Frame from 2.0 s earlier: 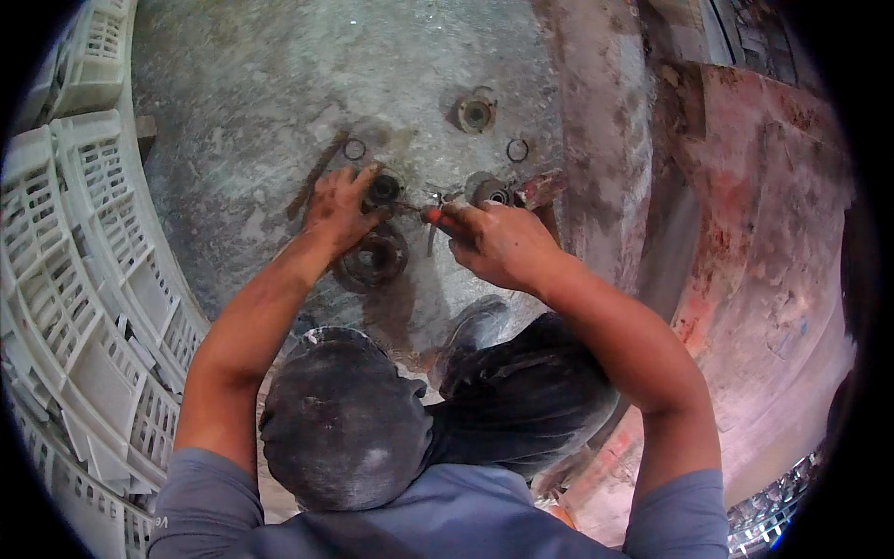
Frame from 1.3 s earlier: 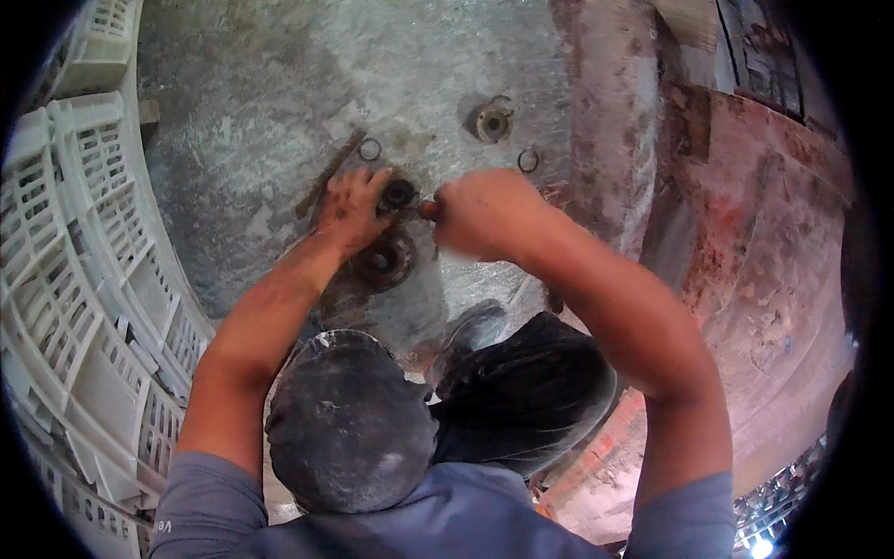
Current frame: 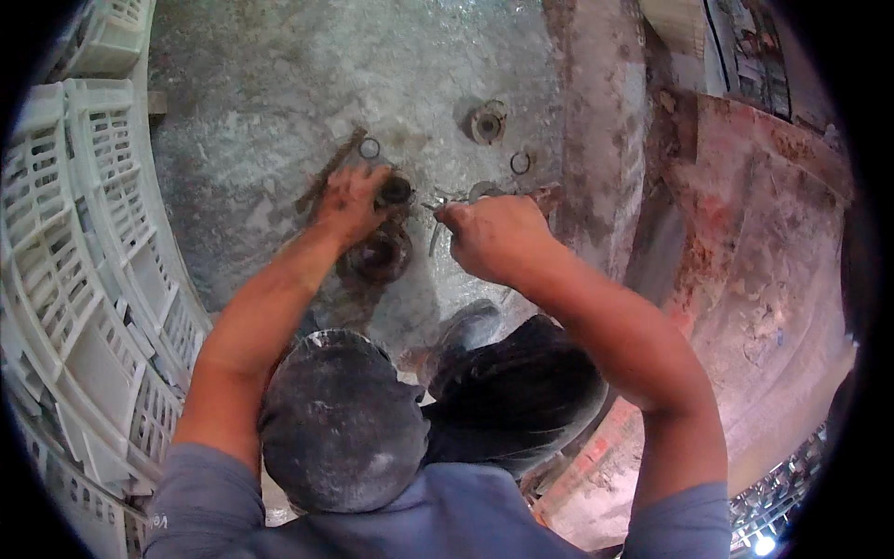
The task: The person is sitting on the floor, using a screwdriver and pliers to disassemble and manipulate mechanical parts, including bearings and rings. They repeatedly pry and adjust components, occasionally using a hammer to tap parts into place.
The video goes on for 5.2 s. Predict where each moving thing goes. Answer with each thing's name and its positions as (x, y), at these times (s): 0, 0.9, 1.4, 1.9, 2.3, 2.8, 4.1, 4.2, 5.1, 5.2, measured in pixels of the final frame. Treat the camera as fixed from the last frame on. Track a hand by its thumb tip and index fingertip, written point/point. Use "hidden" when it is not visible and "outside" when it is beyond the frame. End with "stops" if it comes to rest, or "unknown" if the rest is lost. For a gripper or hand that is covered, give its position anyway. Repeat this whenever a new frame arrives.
round metal bearing housing: (394, 191) (389, 192) (384, 177) (404, 147) (590, 17) (598, 28) outside outside outside outside
screwdriver with red and black handle: (441, 212) (457, 212) (490, 257) (506, 248) (603, 104) (590, 96) (609, 99) (614, 100) (599, 90) (595, 88)
left hand: (393, 213)/(386, 170) (384, 213)/(379, 166) (388, 198)/(374, 155) (418, 172)/(409, 124) (602, 61)/outside (598, 49)/outside outside outside outside outside
right hand: (466, 239)/(454, 225) (482, 232)/(473, 211) (500, 273)/(495, 250) (514, 258)/(516, 243) (626, 74)/(605, 62) (624, 57)/(600, 26) (640, 62)/(607, 28) (645, 63)/(608, 28) (603, 54)/(599, 20) (597, 51)/(593, 18)

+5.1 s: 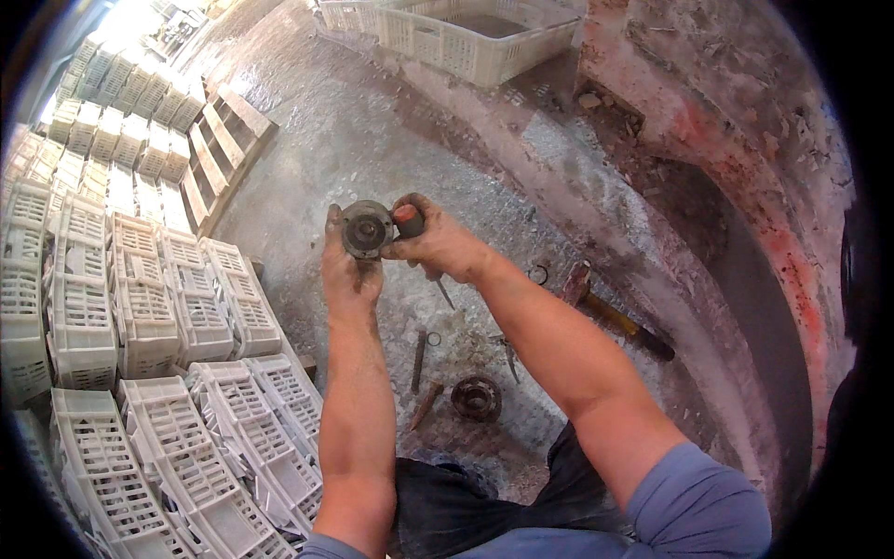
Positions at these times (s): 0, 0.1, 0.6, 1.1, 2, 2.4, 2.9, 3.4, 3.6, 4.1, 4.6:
round metal bearing housing: (366, 229) (365, 229) (367, 227) (369, 227) (373, 230) (371, 232) (369, 233) (372, 239) (369, 241) (373, 244) (374, 249)
screwdriver with red and black handle: (422, 250) (422, 250) (422, 250) (426, 248) (424, 247) (423, 248) (423, 246) (422, 245) (420, 246) (543, 343) (535, 353)
left hand: (326, 217)/(349, 207) (326, 216)/(348, 206) (331, 216)/(345, 202) (332, 214)/(348, 203) (342, 214)/(355, 208) (336, 212)/(354, 210) (336, 216)/(360, 211) (341, 226)/(372, 209) (338, 232)/(364, 214) (345, 233)/(370, 219) (346, 234)/(369, 220)
right hand: (384, 254)/(393, 218) (383, 254)/(392, 219) (386, 249)/(393, 219) (390, 249)/(397, 216) (393, 248)/(397, 218) (394, 247)/(395, 216) (395, 242)/(393, 215) (397, 241)/(392, 216) (409, 236)/(415, 219) (555, 369)/(550, 354) (528, 351)/(530, 346)

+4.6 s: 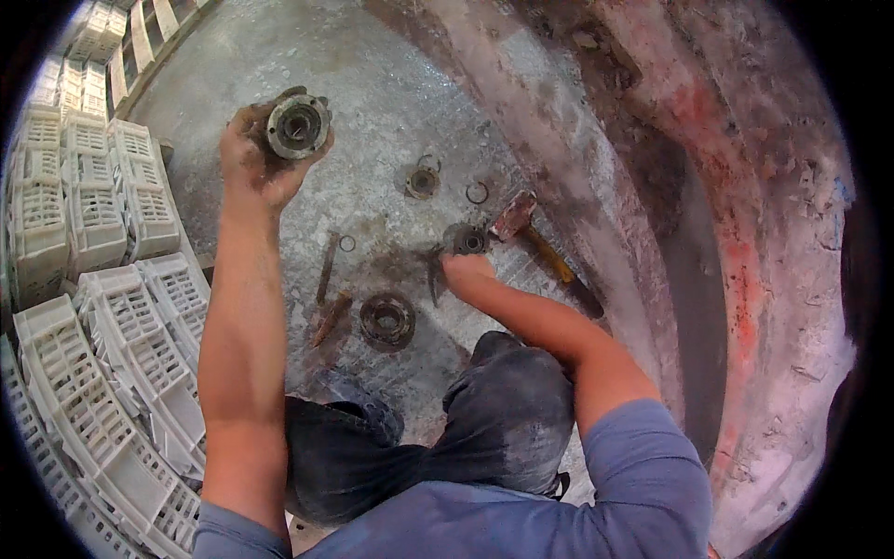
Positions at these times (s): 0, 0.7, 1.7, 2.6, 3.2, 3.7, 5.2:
round metal bearing housing: (296, 127) (271, 121) (297, 98) (246, 80) (245, 85) (244, 84) (239, 88)
screwdriver with red and black handle: (469, 283) (454, 315) (454, 315) (454, 315) (454, 315) (454, 315) hidden
dark snap ring pliers: (437, 270) (398, 238) (293, 52) (237, 92) (227, 107) (228, 102) (236, 112)
left hand: (264, 105)/(298, 92) (239, 102)/(270, 83) (276, 55)/(307, 54) (206, 72)/(231, 52) (201, 75)/(226, 55) (207, 71)/(223, 54) (213, 69)/(219, 55)
right hand: (450, 274)/(452, 269) (427, 233)/(429, 213) (388, 45)/(363, 59) (293, 103)/(289, 137) (281, 122)/(280, 149) (282, 117)/(284, 152) (279, 127)/(279, 139)

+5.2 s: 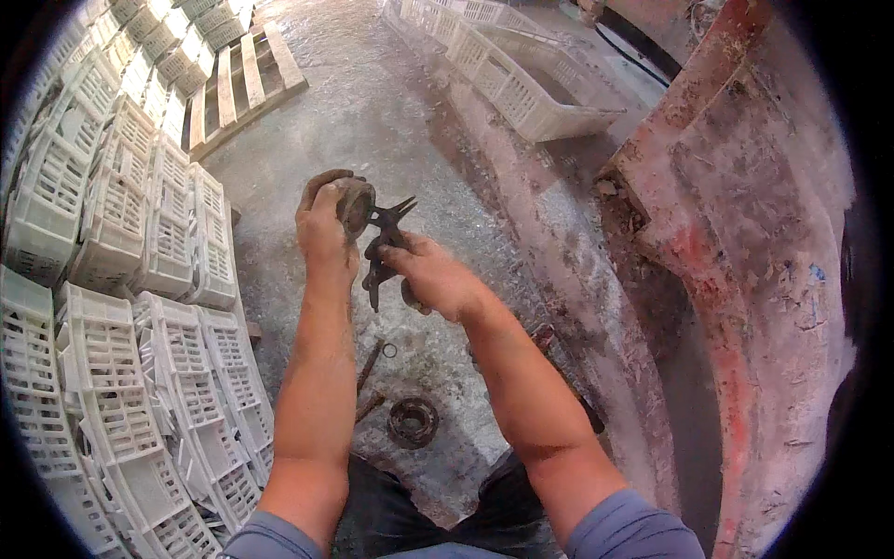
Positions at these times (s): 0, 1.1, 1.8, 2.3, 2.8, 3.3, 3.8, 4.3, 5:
left hand: (337, 183)/(342, 172) (330, 183)/(340, 171) (337, 183)/(341, 174) (327, 181)/(334, 169) (315, 179)/(327, 169) (328, 181)/(335, 171) stops
right hand: (383, 250)/(377, 257) (378, 249)/(370, 256) (374, 251)/(365, 260) (369, 248)/(358, 260) (364, 258)/(361, 270) (364, 249)/(359, 265) stops

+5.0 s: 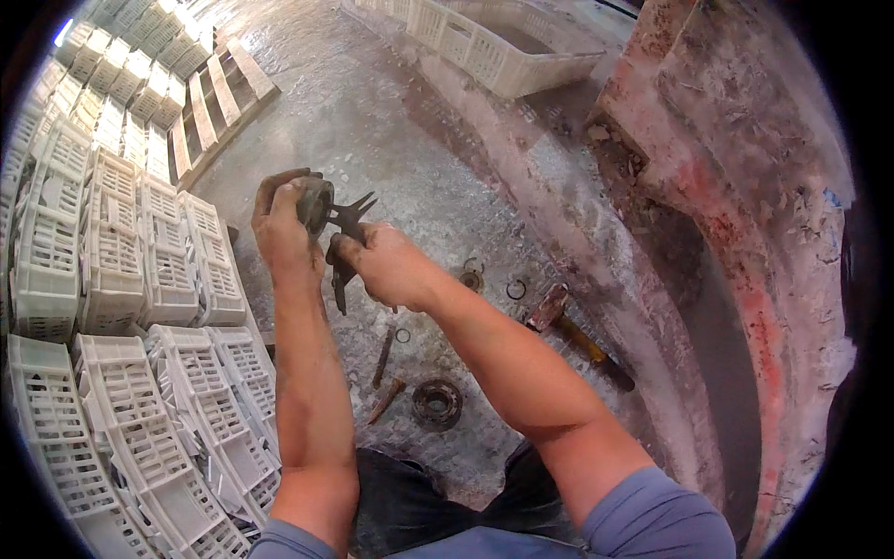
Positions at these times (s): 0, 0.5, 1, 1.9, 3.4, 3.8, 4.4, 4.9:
left hand: (293, 181)/(300, 172) (296, 181)/(302, 172) (295, 184)/(299, 174) (274, 187)/(288, 173) (283, 186)/(296, 173) (289, 187)/(301, 174) stops

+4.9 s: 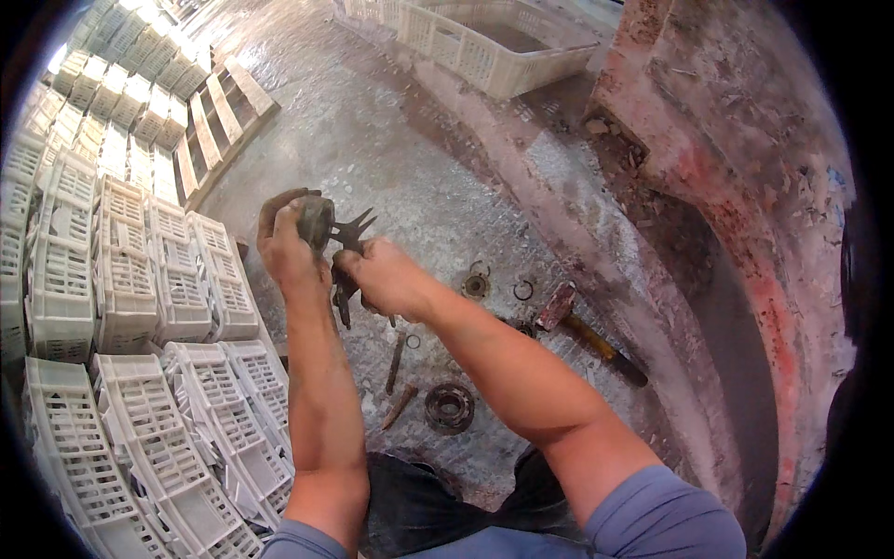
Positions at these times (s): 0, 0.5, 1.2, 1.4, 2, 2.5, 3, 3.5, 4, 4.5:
right hand: (342, 256)/(352, 284) (334, 243)/(336, 271) (341, 243)/(342, 270) (341, 244)/(341, 272) (342, 244)/(338, 270) (343, 247)/(334, 268) (342, 244)/(337, 267) (346, 247)/(356, 275) (348, 248)/(354, 268) (345, 248)/(351, 266)

